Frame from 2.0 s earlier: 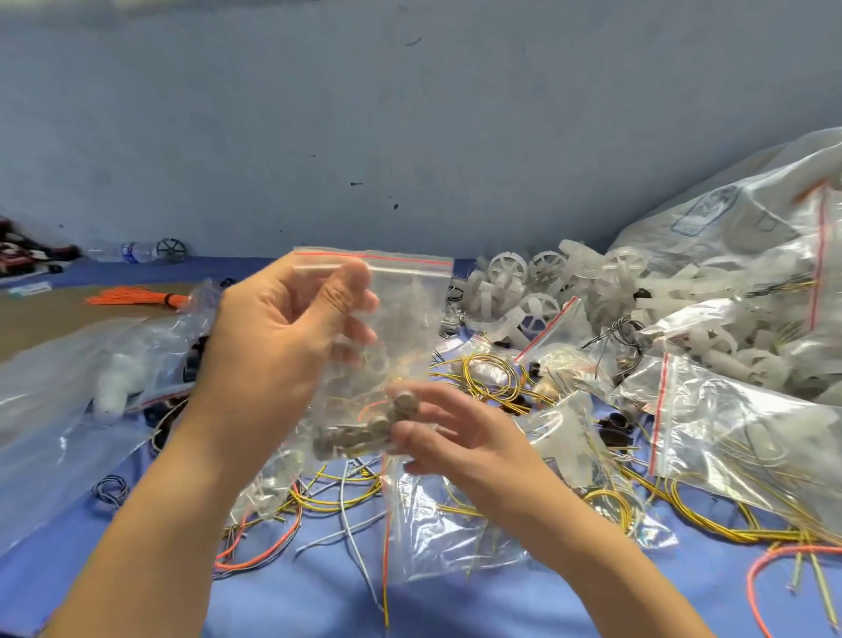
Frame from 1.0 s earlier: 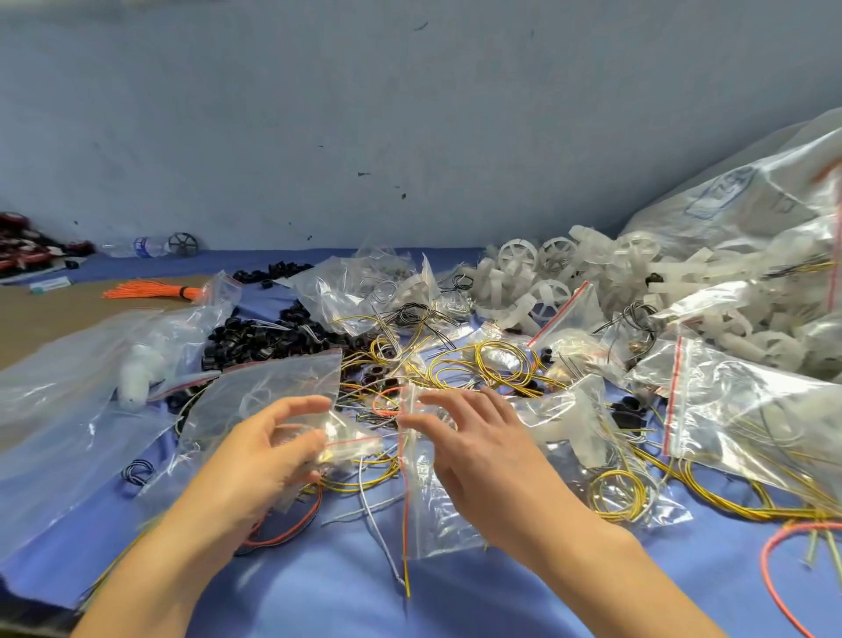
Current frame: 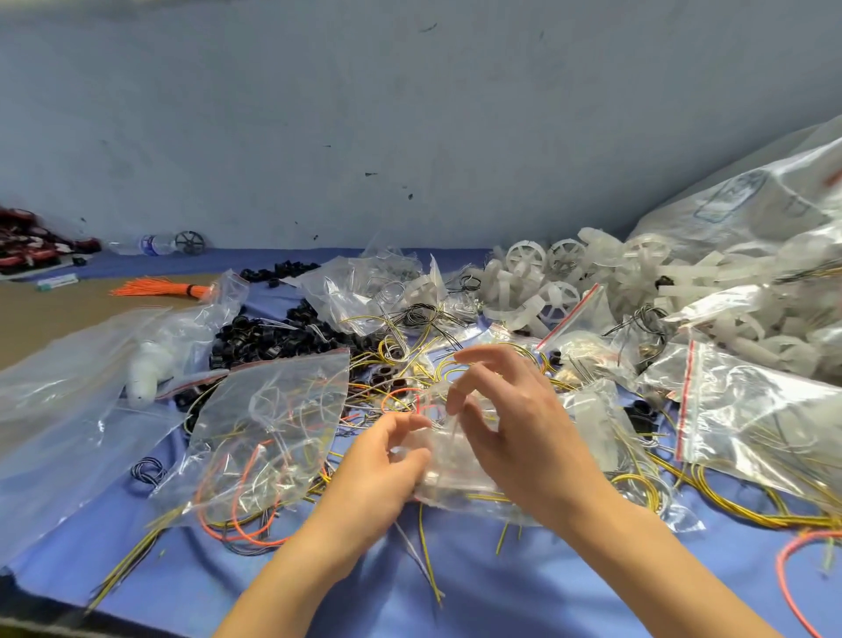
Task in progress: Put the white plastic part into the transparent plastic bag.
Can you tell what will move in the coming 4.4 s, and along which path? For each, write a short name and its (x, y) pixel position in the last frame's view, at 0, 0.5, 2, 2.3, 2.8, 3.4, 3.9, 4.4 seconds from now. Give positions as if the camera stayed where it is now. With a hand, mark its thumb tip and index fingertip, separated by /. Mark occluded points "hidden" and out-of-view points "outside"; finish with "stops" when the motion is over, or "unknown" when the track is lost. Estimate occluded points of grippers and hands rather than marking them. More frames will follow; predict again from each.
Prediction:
small zip bag of metal parts: (441, 458) hidden (479, 413) (471, 409) (470, 410) (471, 413) (497, 421) (495, 430)
filled transparent zip bag: (526, 460) (533, 492) (590, 362) (557, 354) (565, 350) (578, 350) (636, 363) (664, 356)
left hand: (420, 455)/(433, 423) (452, 462)/(467, 466) (426, 288)/(418, 246) (420, 293)/(432, 295) (409, 285)/(419, 290) (435, 288)/(442, 299) (502, 300)/(518, 291) (469, 308)/(487, 306)
right hand: (463, 405)/(452, 406) (446, 392)/(418, 374) (624, 269)/(592, 270) (593, 288)/(573, 285) (596, 273)/(574, 275) (594, 268)/(581, 279) (516, 296)/(508, 298) (510, 293)/(509, 303)

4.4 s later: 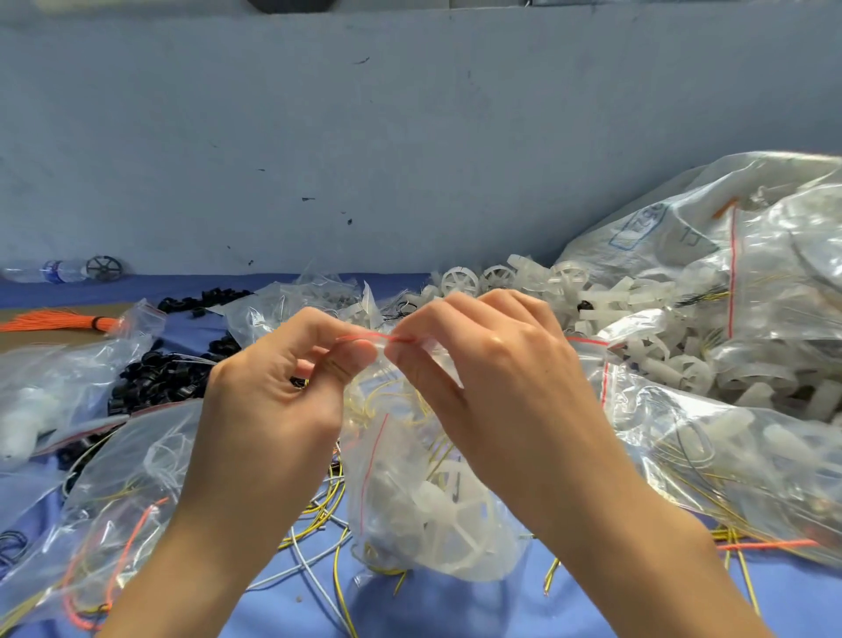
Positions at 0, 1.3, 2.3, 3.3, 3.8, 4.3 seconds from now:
small zip bag of metal parts: (387, 480) hidden (371, 494) (349, 490) (353, 518) hidden
filled transparent zip bag: (418, 454) (392, 413) (426, 422) (395, 431) (391, 468) (392, 477)
left hand: (365, 348)/(379, 346) (282, 306)/(283, 278) (378, 340)/(378, 355) (300, 301)/(317, 314) (372, 334)/(374, 331) (342, 339)/(365, 347)
right hand: (398, 334)/(404, 342) (481, 277)/(485, 293) (507, 264)/(503, 293) (513, 276)/(499, 257) (378, 337)/(383, 339) (372, 344)/(377, 346)

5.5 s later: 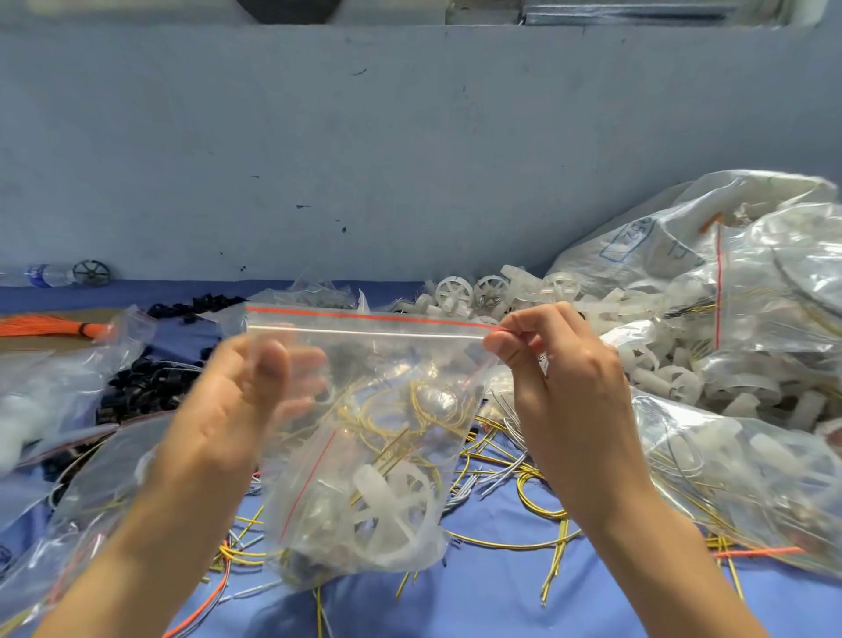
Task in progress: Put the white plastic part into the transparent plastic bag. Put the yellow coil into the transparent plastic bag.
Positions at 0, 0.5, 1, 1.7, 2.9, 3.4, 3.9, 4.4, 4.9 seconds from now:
small zip bag of metal parts: (320, 506) hidden hidden (400, 403) hidden hidden hidden hidden hidden
filled transparent zip bag: (371, 441) (345, 442) (377, 410) (414, 369) outside outside hidden hidden hidden
transparent zip bag with red strip: (99, 506) (99, 506) (99, 506) (99, 506) (99, 506) (99, 506) (127, 484) (102, 339) (354, 449)
left hand: (280, 376)/(307, 350) (333, 446)/(349, 479) (363, 430)/(406, 429) (411, 463)/(419, 434) (744, 367)/(773, 332) (408, 441)/(421, 420) (243, 476)/(207, 443) (135, 349)/(149, 330) (268, 413)/(291, 410)
right hand: (494, 331)/(499, 338) (451, 383)/(437, 372) (440, 412)/(420, 406) (495, 420)/(456, 390) (733, 405)/(707, 388) (476, 404)/(460, 394) (341, 423)/(338, 408) (335, 392)/(322, 394) (444, 404)/(422, 405)

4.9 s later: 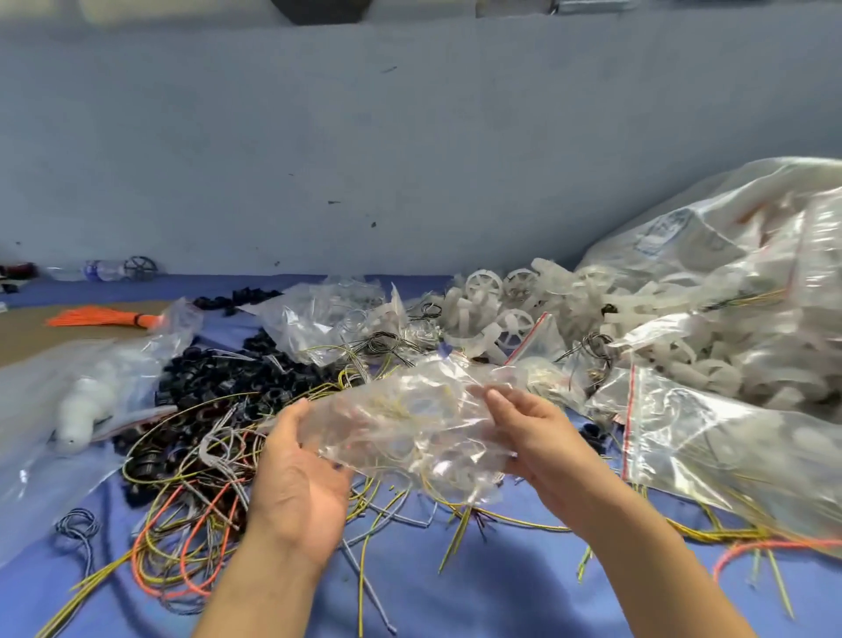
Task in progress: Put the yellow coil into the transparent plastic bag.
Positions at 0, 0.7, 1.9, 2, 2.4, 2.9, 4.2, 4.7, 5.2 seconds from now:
transparent zip bag with red strip: (408, 428) (575, 509) (554, 532) (557, 537) (567, 503) (567, 503) (567, 515) (568, 496) (591, 510)
white plastic wheel part: (513, 329) (513, 329) (513, 329) (513, 329) (513, 329) (485, 334) (444, 410) (490, 437) hidden
left hand: (321, 396)/(342, 393) (432, 491)/(456, 459) (492, 494)/(522, 493) (492, 474)/(526, 475) (492, 382)/(504, 374) (469, 325)/(466, 330) (428, 412)/(437, 416) (465, 428)/(486, 432) (510, 449)/(512, 476)
right hand: (483, 392)/(462, 392) (613, 407)/(595, 392) (553, 465)/(535, 445) (550, 464)/(535, 446) (561, 397)/(551, 414) (548, 372)/(528, 374) (521, 434)/(483, 446) (514, 403)/(507, 417) (507, 425)/(492, 437)

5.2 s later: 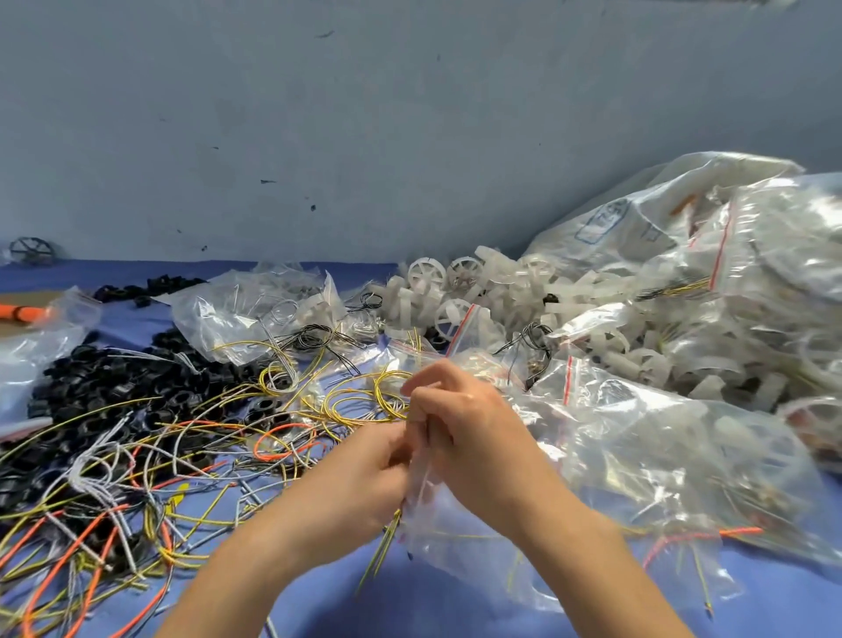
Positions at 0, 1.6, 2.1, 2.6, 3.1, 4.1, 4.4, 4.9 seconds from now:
transparent zip bag with red strip: (513, 526) (495, 516) (461, 504) (494, 475) (494, 475) (451, 532) (459, 517) (487, 505)
white plastic wheel part: (454, 318) (454, 318) (454, 318) (437, 294) (417, 267) (279, 471) (355, 499) hidden
right hand: (430, 430)/(414, 445) (324, 476)/(296, 499) (425, 405)/(405, 402) (475, 361)/(455, 361) (480, 363)/(458, 360) (358, 477)/(330, 503) (392, 446)/(357, 458) (343, 460)/(324, 481)

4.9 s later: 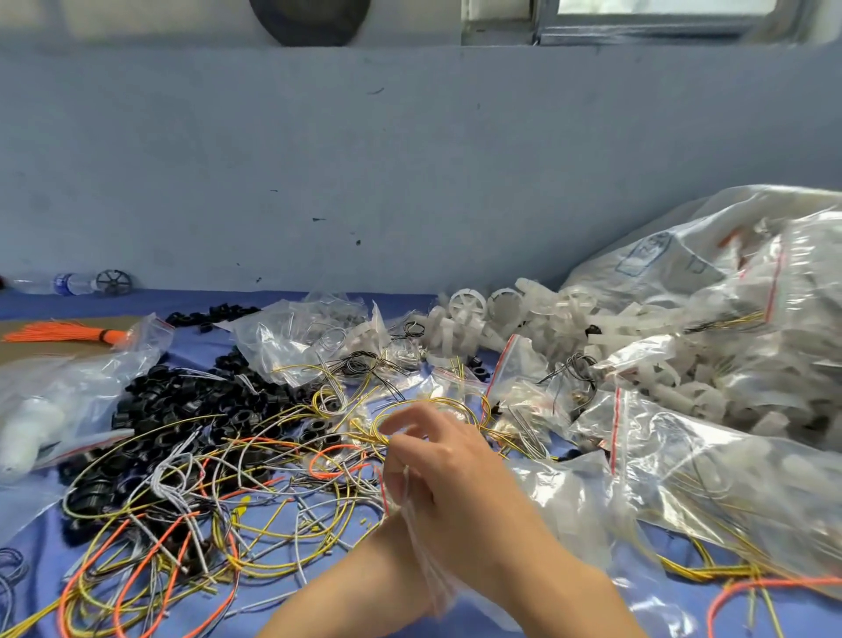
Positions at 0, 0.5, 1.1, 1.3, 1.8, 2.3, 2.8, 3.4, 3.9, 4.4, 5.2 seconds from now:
transparent zip bag with red strip: (546, 526) (505, 558) (496, 548) (496, 548) (496, 548) (496, 548) (496, 548) (496, 548) (496, 548) (496, 548) (518, 549)
yellow wire coil: (446, 421) (446, 421) (446, 421) (451, 422) (476, 384) (445, 416) (407, 431) (413, 431) (402, 415) (382, 368) (381, 488)
right hand: (406, 475)/(387, 495) (437, 453)/(405, 443) (486, 418)/(465, 414) (498, 413)/(476, 408) (498, 397)/(491, 358) (482, 402)/(472, 401) (449, 414)/(441, 425) (457, 418)/(444, 439) (474, 403)/(460, 421) (375, 428)/(379, 436) (431, 463)/(405, 475)

